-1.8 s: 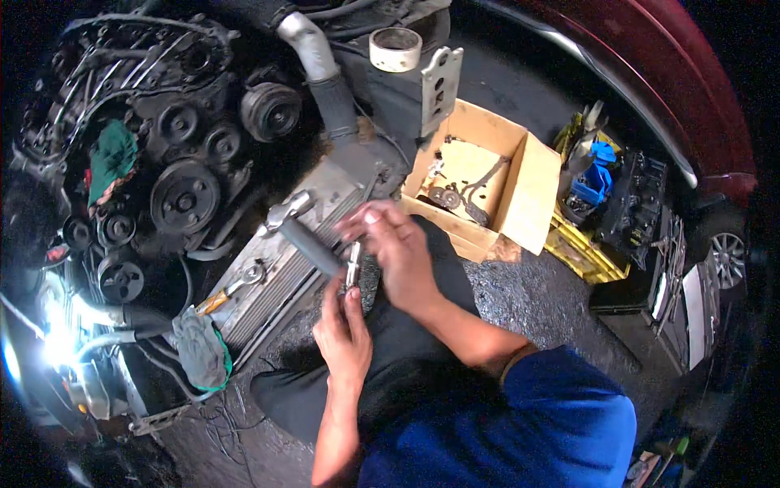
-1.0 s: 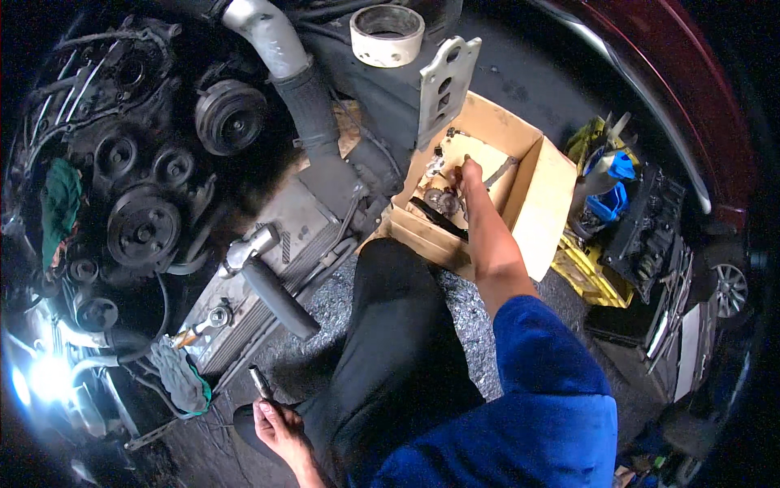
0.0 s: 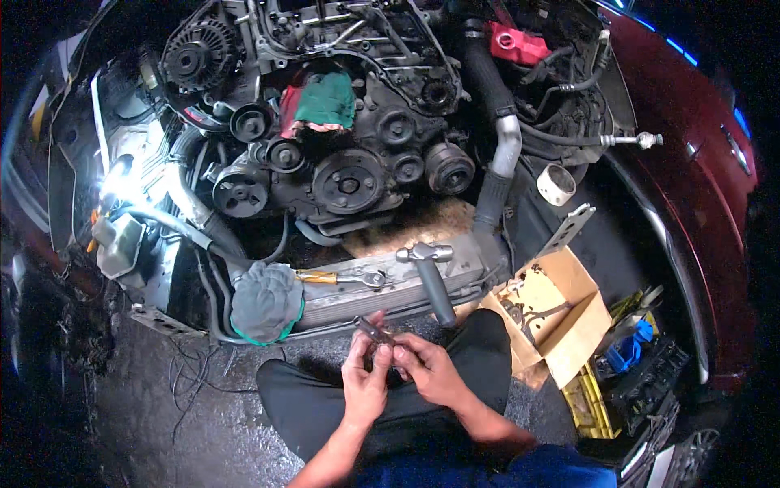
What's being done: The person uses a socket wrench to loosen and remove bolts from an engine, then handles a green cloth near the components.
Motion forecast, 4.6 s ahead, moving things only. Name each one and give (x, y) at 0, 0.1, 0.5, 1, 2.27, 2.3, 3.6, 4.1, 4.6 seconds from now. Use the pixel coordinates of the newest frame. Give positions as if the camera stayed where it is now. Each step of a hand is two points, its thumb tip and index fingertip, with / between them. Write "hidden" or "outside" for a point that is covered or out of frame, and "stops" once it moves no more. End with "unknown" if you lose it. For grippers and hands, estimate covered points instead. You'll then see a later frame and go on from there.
yellow-handled ratchet wrench: (341, 278) (341, 278) (341, 278) (341, 278) (341, 278) (341, 278) (341, 278) (360, 324) (197, 433)
metal socket with extension bar: (373, 332) (372, 334) (377, 329) (329, 323) (351, 299) (347, 316) (372, 298) (360, 314) (221, 420)
grey cloth with green edging: (267, 301) (267, 301) (267, 301) (252, 296) (263, 293) stops
left hand: (387, 344)/(384, 324) (385, 349)/(388, 330) (277, 308)/(252, 292) (246, 310)/(242, 305) (300, 311)/(316, 308) (308, 316)/(334, 313) (155, 472)/(186, 476) (159, 431)/(176, 434) (235, 361)/(239, 377)
right hand: (398, 350)/(391, 334) (394, 355)/(383, 349) (394, 343)/(378, 343) (344, 336)/(335, 341) (371, 306)/(364, 306) (364, 324)/(362, 318) (378, 285)/(379, 306) (349, 317)/(373, 312) (203, 451)/(218, 419)

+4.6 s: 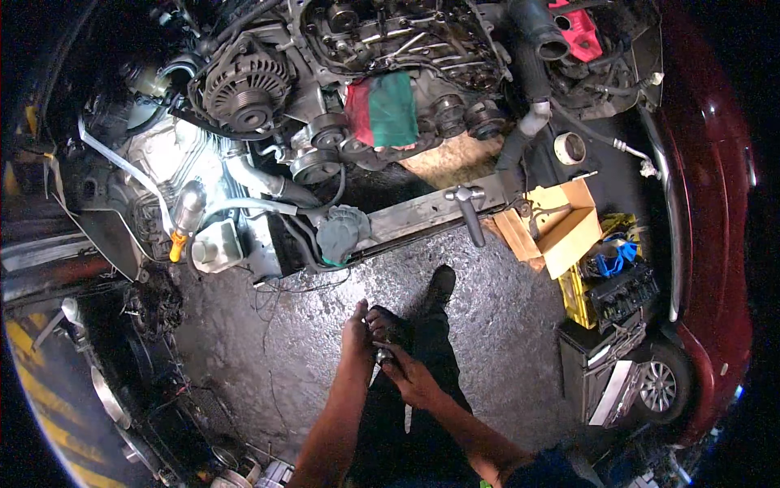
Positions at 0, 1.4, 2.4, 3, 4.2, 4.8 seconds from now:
yellow-handled ratchet wrench: (388, 360) (466, 292) (438, 120) (435, 137) (421, 147) (355, 158)
metal socket with extension bar: (374, 343) (448, 218) (450, 31) (428, 46) (415, 60) (371, 60)
left hand: (358, 300)/(367, 311) (416, 184)/(419, 164) (380, 257)/(372, 242) (388, 259)/(381, 245) (386, 264)/(378, 251) (377, 270)/(372, 259)
right hand: (386, 365)/(380, 345) (471, 251)/(456, 243) (493, 61)/(467, 45) (441, 71)/(426, 67) (424, 88)/(416, 80) (396, 76)/(368, 70)

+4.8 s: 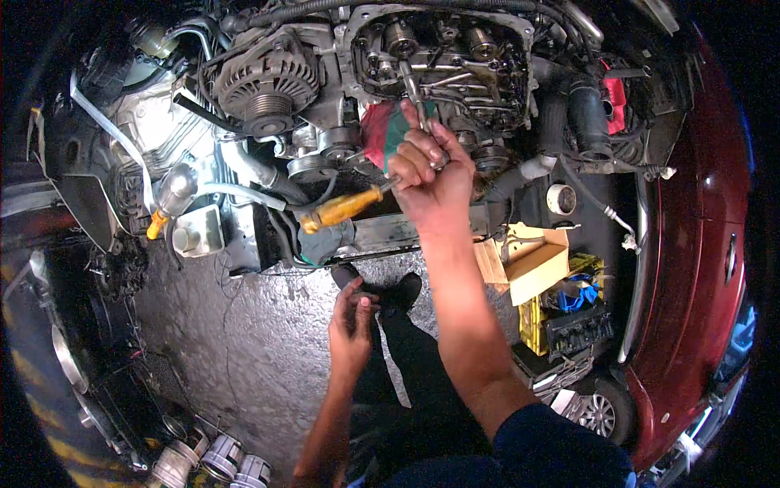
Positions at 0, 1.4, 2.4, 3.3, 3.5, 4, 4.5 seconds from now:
yellow-handled ratchet wrench: (372, 195) hidden (328, 193) hidden hidden hidden hidden
metal socket with extension bar: (416, 96) (378, 102) (379, 84) (372, 98) (385, 93) (372, 99) (379, 103)
right hand: (436, 123)/(409, 106) (376, 134)/(379, 123) (402, 121)/(377, 104) (367, 136)/(379, 137) (385, 128)/(385, 117) (355, 145)/(382, 130) (375, 147)/(382, 129)

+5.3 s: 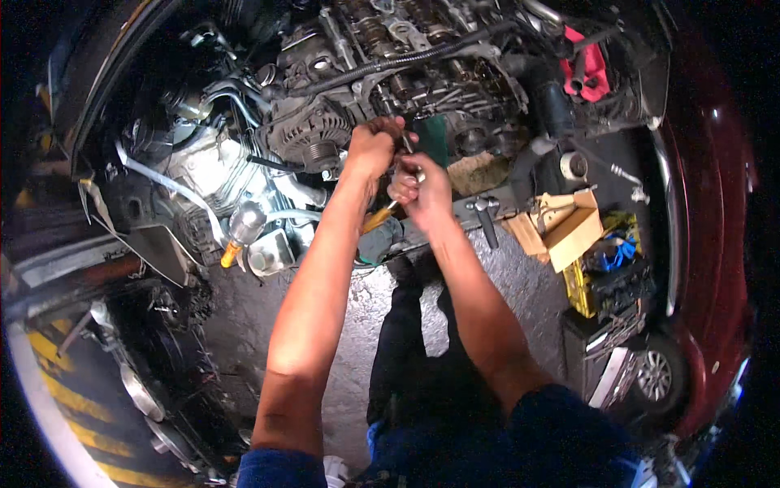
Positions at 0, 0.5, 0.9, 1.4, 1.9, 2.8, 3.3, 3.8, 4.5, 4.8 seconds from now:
yellow-handled ratchet wrench: (390, 209) (385, 207) (380, 206) (412, 180) (409, 184) (408, 186) (408, 186) (398, 194) (383, 206) (408, 184)
right hand: (403, 158)/(405, 150) (391, 172)/(402, 154) (402, 174)/(400, 155) (394, 171)/(400, 163) (391, 185)/(398, 170) (398, 182)/(401, 174) (399, 178)/(404, 164) (400, 183)/(405, 171) (397, 174)/(395, 168) (392, 168)/(394, 161)

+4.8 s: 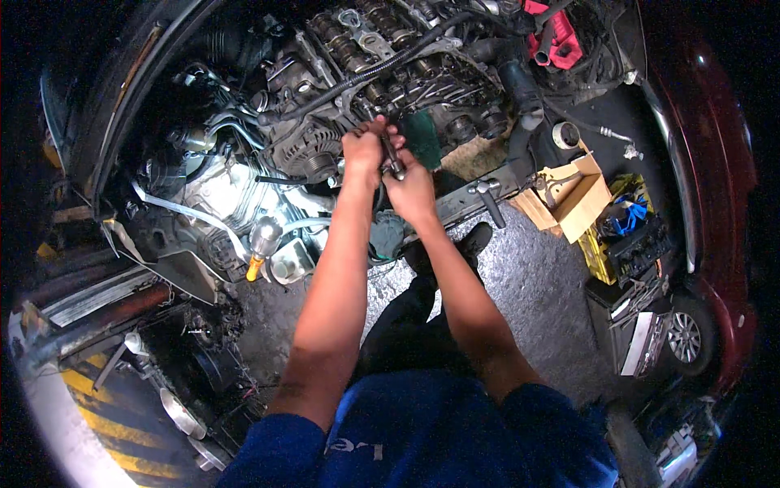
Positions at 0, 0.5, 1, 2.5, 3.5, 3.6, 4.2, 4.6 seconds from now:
yellow-handled ratchet wrench: (400, 178) (396, 200) (394, 197) hidden hidden hidden hidden hidden
metal socket with extension bar: (388, 146) (388, 139) (387, 136) (387, 148) (440, 171) (440, 172) (446, 176) (390, 146)
left hand: (379, 116)/(387, 121) (370, 111)/(381, 113) (369, 111)/(382, 113) (367, 123)/(382, 128) (362, 116)/(375, 114) (362, 115)/(374, 114) (376, 133)/(387, 129) (354, 154)/(361, 162)
right hand: (383, 167)/(384, 160) (388, 162)/(391, 153) (397, 156)/(392, 158) (390, 167)/(400, 162) (442, 194)/(445, 204) (445, 196)/(448, 207) (451, 198)/(452, 211) (402, 162)/(399, 176)

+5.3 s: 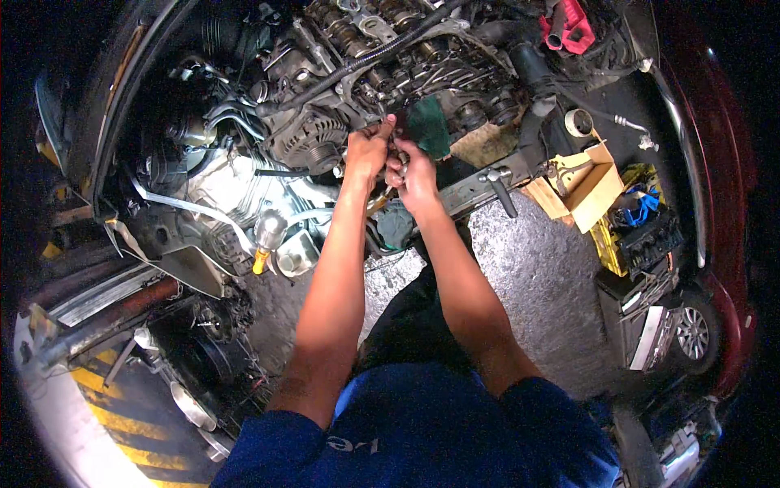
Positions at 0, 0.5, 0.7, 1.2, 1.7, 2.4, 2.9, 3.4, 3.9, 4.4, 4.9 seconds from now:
yellow-handled ratchet wrench: (401, 174) (386, 184) (391, 193) (393, 194) (411, 165) (434, 161) (451, 158) (415, 165) (386, 193) (381, 201) (417, 169)
metal socket with extension bar: (391, 140) (390, 135) (397, 133) (391, 130) (393, 133) (389, 128) (383, 126) (388, 127) (385, 130) (378, 123) (392, 126)
left hand: (394, 116)/(398, 137) (390, 119)/(379, 131) (398, 116)/(385, 128) (393, 108)/(391, 128) (395, 113)/(396, 134) (398, 122)/(396, 135) (398, 123)/(388, 142) (399, 121)/(389, 139) (396, 116)/(397, 141) (389, 114)/(387, 134) (402, 120)/(389, 142)
right hand: (401, 139)/(396, 148) (410, 146)/(403, 156) (411, 144)/(405, 151) (405, 143)/(394, 147) (407, 163)/(407, 153) (399, 170)/(405, 164) (409, 164)/(412, 155) (392, 170)/(398, 164) (400, 158)/(406, 151) (395, 173)/(399, 161) (401, 174)/(405, 170)

